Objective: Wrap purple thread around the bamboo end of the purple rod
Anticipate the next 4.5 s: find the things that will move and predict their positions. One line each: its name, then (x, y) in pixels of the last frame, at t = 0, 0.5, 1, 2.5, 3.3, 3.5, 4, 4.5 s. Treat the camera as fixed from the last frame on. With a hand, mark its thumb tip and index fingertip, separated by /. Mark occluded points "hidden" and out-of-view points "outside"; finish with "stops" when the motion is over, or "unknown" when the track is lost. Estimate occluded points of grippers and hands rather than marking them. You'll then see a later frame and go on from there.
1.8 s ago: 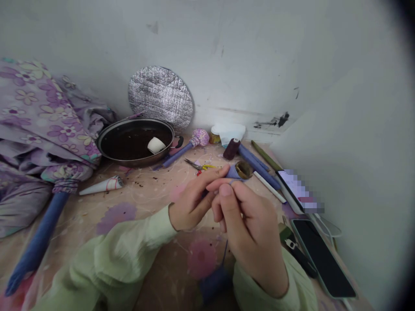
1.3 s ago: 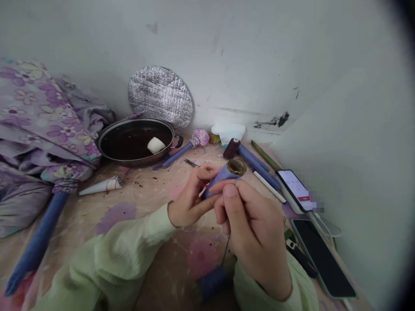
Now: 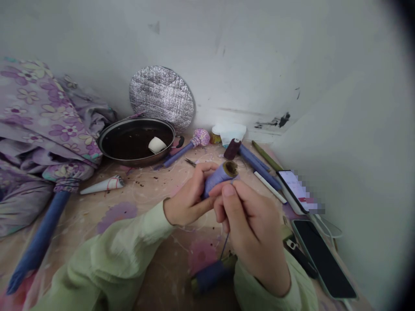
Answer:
left hand: (221, 198)/(224, 170) (220, 194)/(226, 179) (218, 193)/(228, 170) (214, 189)/(221, 177) (211, 188)/(225, 177) (212, 189)/(223, 180) (219, 191)/(216, 181) unknown
right hand: (224, 191)/(211, 201) (226, 189)/(216, 207) (223, 190)/(213, 206) (227, 189)/(216, 202) (226, 190)/(216, 204) (226, 189)/(216, 203) (223, 192)/(217, 211) (221, 191)/(210, 203)

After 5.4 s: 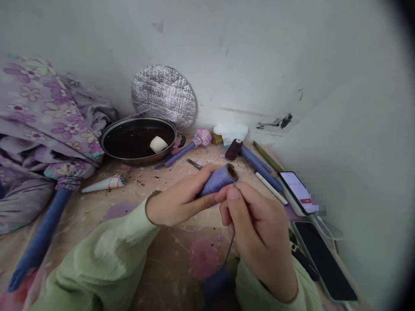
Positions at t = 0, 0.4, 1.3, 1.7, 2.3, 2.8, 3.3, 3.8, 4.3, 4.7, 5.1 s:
purple thread-wrapped bamboo rod: (210, 186) (209, 185) (211, 184) (207, 186) (210, 194) (208, 196) (208, 192) (209, 193) (206, 191) (205, 198) (205, 203)
green bamboo spool of purple thread: (217, 284) (211, 282) (210, 280) (209, 280) (212, 281) (211, 282) (212, 277) (212, 277) (213, 278) (215, 286) (214, 285)
left hand: (223, 195)/(230, 180) (220, 196)/(228, 179) (220, 192)/(227, 181) (220, 198)/(222, 176) (225, 200)/(219, 187) (214, 193)/(226, 193) (223, 196)/(219, 189) (221, 205)/(225, 191) (219, 200)/(220, 182) (214, 197)/(225, 184) (215, 203)/(226, 190)
right hand: (228, 193)/(220, 211) (234, 190)/(222, 206) (235, 188)/(224, 202) (232, 191)/(225, 210) (237, 188)/(228, 207) (238, 187)/(227, 206) (240, 187)/(227, 203) (237, 188)/(228, 207) (240, 184)/(230, 202) (237, 181)/(229, 197) (241, 178)/(237, 200)

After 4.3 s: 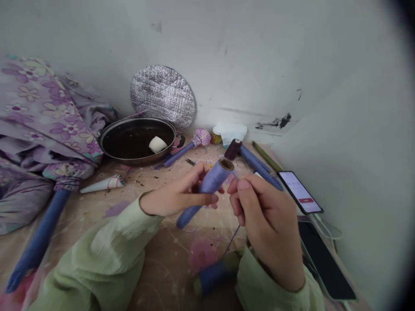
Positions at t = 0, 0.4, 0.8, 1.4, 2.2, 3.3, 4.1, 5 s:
purple thread-wrapped bamboo rod: (207, 190) (205, 198) (206, 203) (197, 187) (189, 198) (195, 190) (197, 192) (196, 194)
green bamboo spool of purple thread: (214, 276) (217, 284) (215, 283) (209, 273) (209, 288) (210, 284) (210, 281) (206, 270)
left hand: (219, 200)/(220, 182) (214, 196)/(225, 183) (216, 203)/(226, 190) (216, 189)/(211, 181) (213, 180)/(212, 182) (211, 180)/(206, 167) (213, 185)/(210, 180) (208, 183)/(212, 185)
right hand: (241, 183)/(230, 201) (238, 180)/(229, 196) (241, 177)/(237, 199) (219, 174)/(225, 189) (225, 173)/(224, 187) (215, 184)/(210, 196) (218, 182)/(214, 198) (217, 184)/(212, 192)

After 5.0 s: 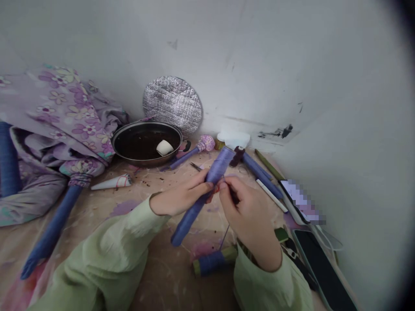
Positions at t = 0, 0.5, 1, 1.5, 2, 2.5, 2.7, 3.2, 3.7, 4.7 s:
purple thread-wrapped bamboo rod: (204, 194) (203, 189) (209, 181) (206, 181) (214, 181) (209, 174) (208, 173) (209, 174) (212, 177) (216, 183)
green bamboo spool of purple thread: (212, 262) (215, 282) (214, 279) (215, 280) (213, 279) (212, 265) stops
left hand: (215, 185)/(218, 186) (219, 182)/(217, 182) (217, 186)/(215, 185) (221, 185)/(221, 172) (211, 188)/(230, 161) (213, 179)/(220, 154) (211, 178)/(218, 158) (213, 182)/(222, 168) (210, 182)/(224, 164) (220, 191)/(225, 181)
right hand: (223, 185)/(218, 193) (223, 186)/(217, 193) (223, 186)/(215, 192) (226, 184)/(220, 191) (228, 181)/(229, 199) (233, 179)/(226, 188) (234, 179)/(227, 187) stops

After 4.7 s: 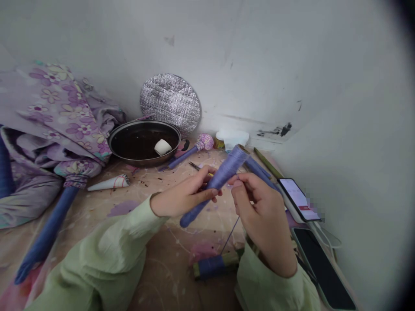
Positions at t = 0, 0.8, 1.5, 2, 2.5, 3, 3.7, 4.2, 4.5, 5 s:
purple thread-wrapped bamboo rod: (216, 183) (221, 186) (217, 185) (215, 189) (217, 185) (222, 193) (211, 179) stops
left hand: (220, 192)/(224, 181) (224, 194)/(226, 183) (226, 193)/(219, 183) (226, 192)/(223, 186) (223, 196)/(218, 185) (225, 199)/(228, 201) (221, 185)/(215, 181) (220, 186)/(223, 182) (220, 183)/(221, 187) (224, 188)/(216, 183)
right hand: (235, 182)/(228, 186) (238, 185)/(227, 185) (235, 187)/(225, 191) (237, 183)/(230, 190) (223, 182)/(233, 198) (249, 177)/(245, 191) (237, 174)/(230, 182) stops

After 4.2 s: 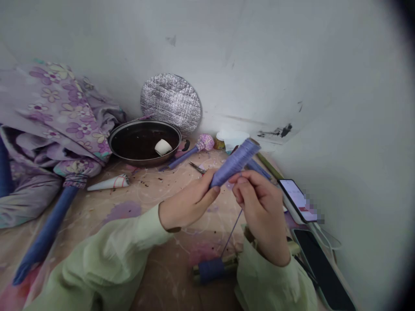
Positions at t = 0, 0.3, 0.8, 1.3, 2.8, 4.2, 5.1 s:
purple thread-wrapped bamboo rod: (217, 180) (216, 180) (214, 180) (227, 189) (206, 197) (206, 208) (213, 213)
green bamboo spool of purple thread: (212, 270) (212, 270) (211, 269) (211, 261) (210, 256) stops
left hand: (221, 187)/(224, 183) (221, 184)/(222, 188) (225, 189)/(217, 184) (226, 202)/(234, 179) (209, 167)/(222, 169) (182, 225)/(194, 228) (191, 255)/(196, 232)
right hand: (240, 178)/(231, 185) (241, 178)/(230, 184) (239, 177)/(231, 184) (257, 179)/(246, 187) (219, 177)/(217, 183) (231, 184)/(234, 192) (232, 193)/(235, 202)

